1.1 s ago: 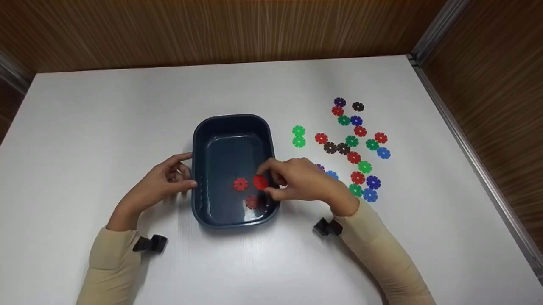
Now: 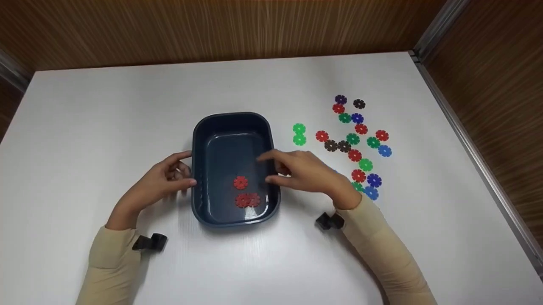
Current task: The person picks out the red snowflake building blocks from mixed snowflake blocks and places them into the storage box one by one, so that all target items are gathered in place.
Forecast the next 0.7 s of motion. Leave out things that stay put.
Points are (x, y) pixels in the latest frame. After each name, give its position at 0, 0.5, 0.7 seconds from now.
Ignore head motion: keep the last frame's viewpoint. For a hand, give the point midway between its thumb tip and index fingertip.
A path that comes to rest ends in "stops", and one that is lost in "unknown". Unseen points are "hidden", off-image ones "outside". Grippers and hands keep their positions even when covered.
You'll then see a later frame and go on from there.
right hand: (268, 169) (297, 133) (307, 126)

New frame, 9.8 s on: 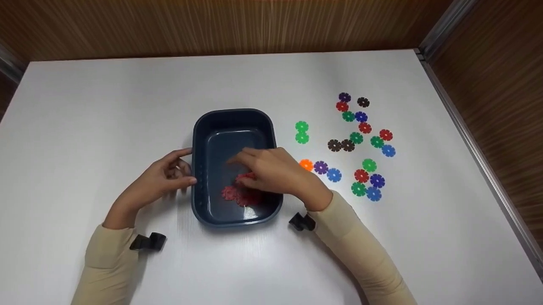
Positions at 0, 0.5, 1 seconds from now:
right hand: (238, 170) (278, 149) (327, 142)

